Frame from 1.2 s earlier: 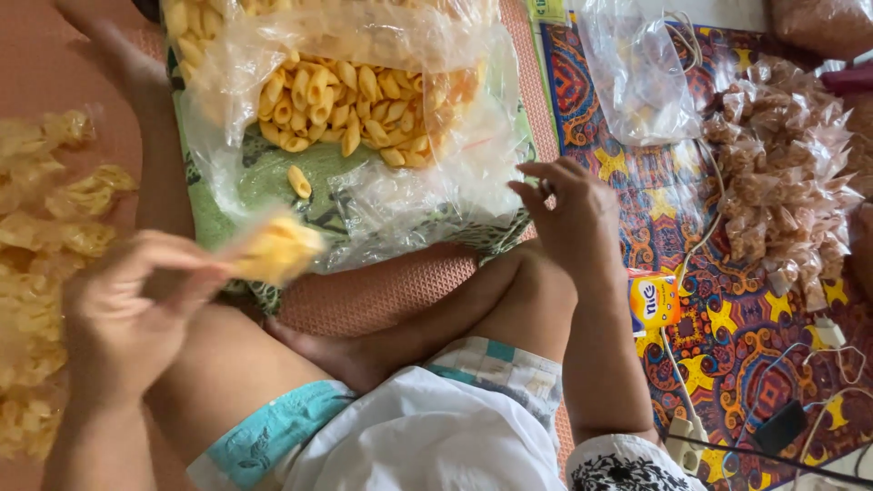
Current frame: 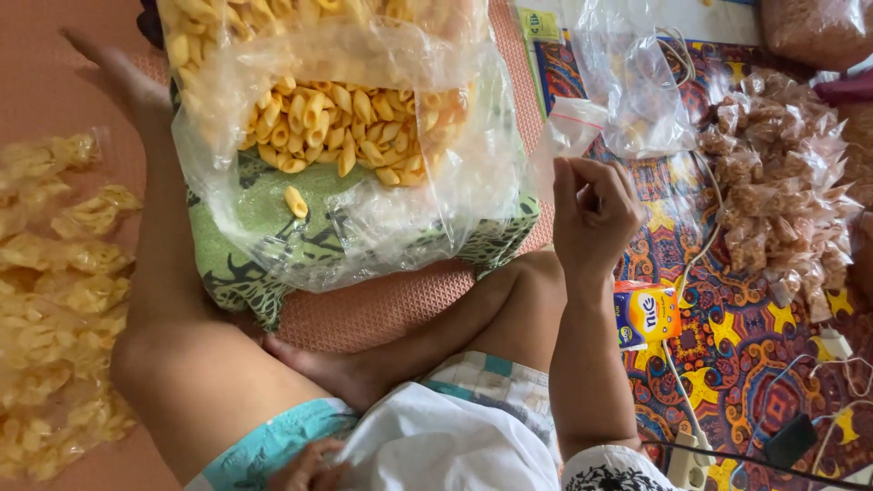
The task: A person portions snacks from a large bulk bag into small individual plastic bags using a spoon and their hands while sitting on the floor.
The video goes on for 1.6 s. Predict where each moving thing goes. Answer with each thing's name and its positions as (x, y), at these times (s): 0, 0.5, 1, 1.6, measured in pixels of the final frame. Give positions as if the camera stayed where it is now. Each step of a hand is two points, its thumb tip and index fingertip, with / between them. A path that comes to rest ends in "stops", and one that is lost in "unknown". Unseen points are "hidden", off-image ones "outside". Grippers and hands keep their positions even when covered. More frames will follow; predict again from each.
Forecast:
small clear zip bag with red strip: (573, 128) (421, 237) (381, 268) (357, 281)
left hand: (343, 442)/(346, 425) (395, 297)/(373, 232) (393, 255)/(367, 209) (394, 295)/(370, 217)
right hand: (564, 159)/(563, 169) (446, 257)/(442, 256) (414, 259)/(397, 244) (389, 293)/(391, 297)

